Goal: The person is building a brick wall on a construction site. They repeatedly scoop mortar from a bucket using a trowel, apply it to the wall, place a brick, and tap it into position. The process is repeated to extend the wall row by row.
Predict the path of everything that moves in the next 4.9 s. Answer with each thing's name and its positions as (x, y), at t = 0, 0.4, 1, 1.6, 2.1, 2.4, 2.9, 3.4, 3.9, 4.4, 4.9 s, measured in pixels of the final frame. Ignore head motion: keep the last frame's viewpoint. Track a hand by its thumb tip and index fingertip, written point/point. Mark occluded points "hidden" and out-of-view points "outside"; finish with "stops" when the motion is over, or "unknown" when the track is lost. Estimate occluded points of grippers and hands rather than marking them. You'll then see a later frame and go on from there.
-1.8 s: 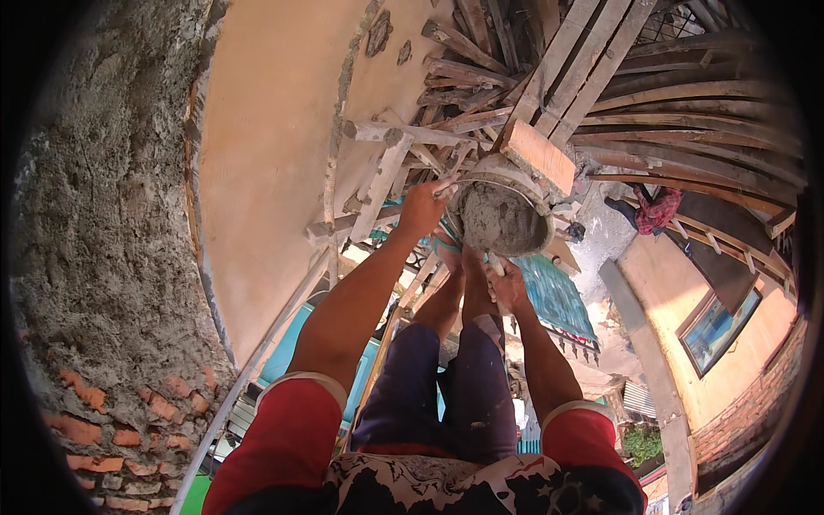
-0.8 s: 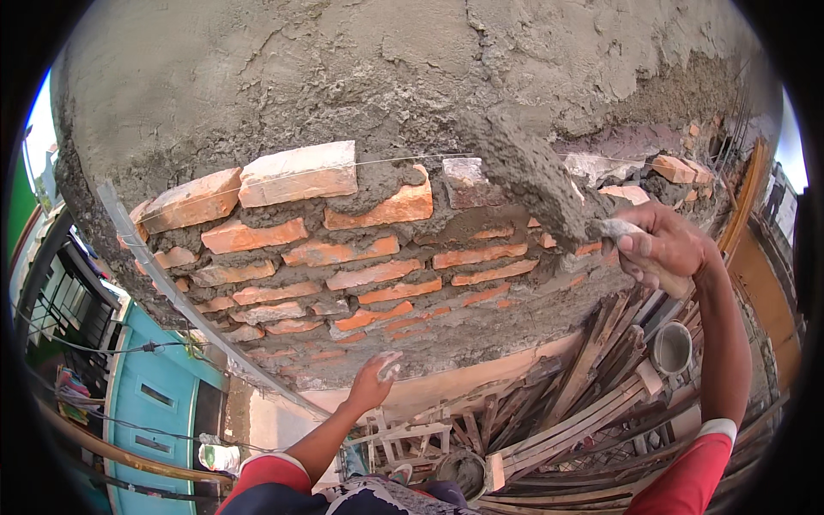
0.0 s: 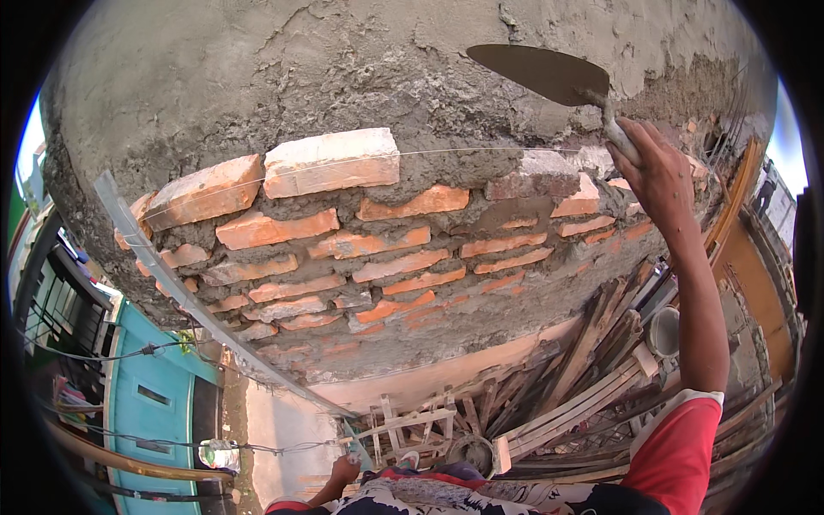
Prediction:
pointed steel trowel: (570, 82) (558, 225) (585, 118) (494, 477) (443, 477) (457, 478) (581, 345) (589, 118) (635, 229) (460, 473) (452, 486)
left hand: (361, 460)/(358, 455) (345, 453)/(341, 449) (354, 463)/(354, 457) (310, 460)/(309, 457) (309, 458)/(306, 456) (314, 459)/(310, 458) (356, 448)/(355, 446) (354, 459)/(354, 454) (347, 460)/(346, 457) (324, 465)/(322, 463) (327, 468)/(321, 472)
right hand: (608, 159)/(609, 128) (595, 283)/(605, 260) (631, 118)/(602, 98) (490, 492)/(497, 496) (444, 479)/(444, 485) (462, 495)/(462, 497) (617, 376)/(616, 378) (631, 168)/(633, 142) (644, 300)/(652, 280) (460, 480)/(466, 485) (498, 476)/(492, 483)

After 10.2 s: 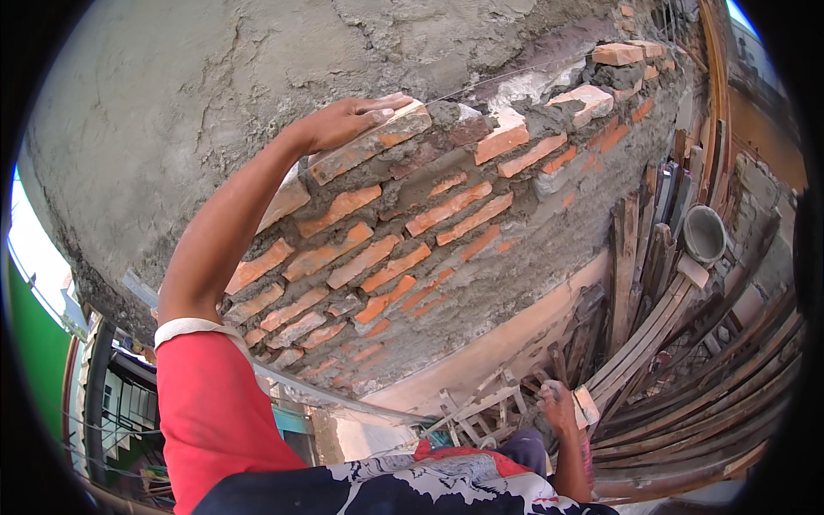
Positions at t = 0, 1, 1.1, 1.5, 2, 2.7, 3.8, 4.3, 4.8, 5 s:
pointed steel trowel: hidden hidden hidden hidden (549, 426) (536, 447) (537, 451) (532, 450) (541, 447) (543, 453)
left hand: (390, 116)/(407, 103) (354, 107)/(371, 96) (339, 98)/(355, 83) (447, 339)/(469, 319) (424, 424)/(429, 413) (441, 438)/(444, 433) (513, 418)/(516, 410) (488, 402)/(490, 395) (511, 425)/(515, 418) (501, 425)/(508, 418)
right hand: (543, 387)/(543, 384) (548, 394)/(548, 391) (549, 394)/(549, 390) (553, 399)/(553, 399) (562, 428)/(560, 430) (547, 454)/(559, 460) (537, 455)/(546, 458) (531, 460)/(539, 463) (530, 464)/(537, 469) (530, 469)/(536, 474)

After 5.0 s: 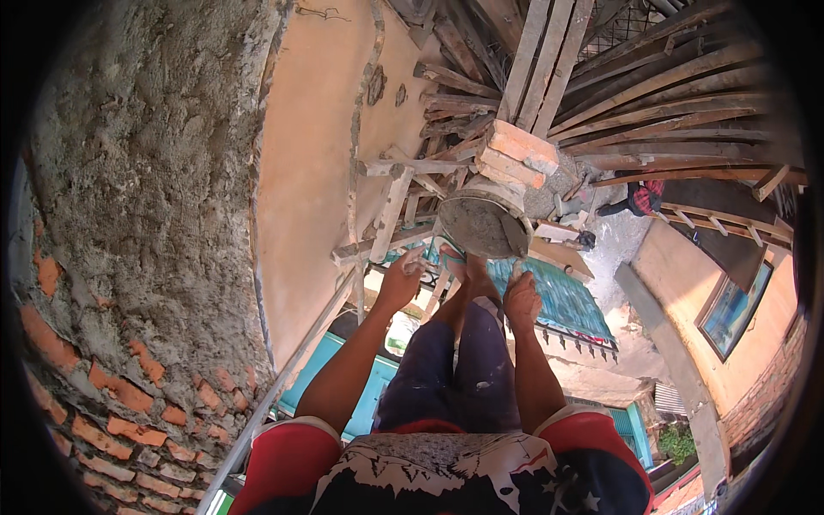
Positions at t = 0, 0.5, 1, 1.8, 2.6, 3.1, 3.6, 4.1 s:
pointed steel trowel: (512, 241) (484, 229) (509, 243) hidden hidden hidden hidden hidden
left hand: (421, 267)/(423, 247) (367, 286)/(363, 266) (252, 306)/(234, 283) (213, 307)/(190, 288) (211, 305)/(189, 284) (212, 310)/(193, 288) (212, 308)/(193, 286) (212, 313)/(190, 292)
right hand: (509, 277)/(523, 275) (495, 262)/(507, 251) (565, 281)/(569, 253) unknown

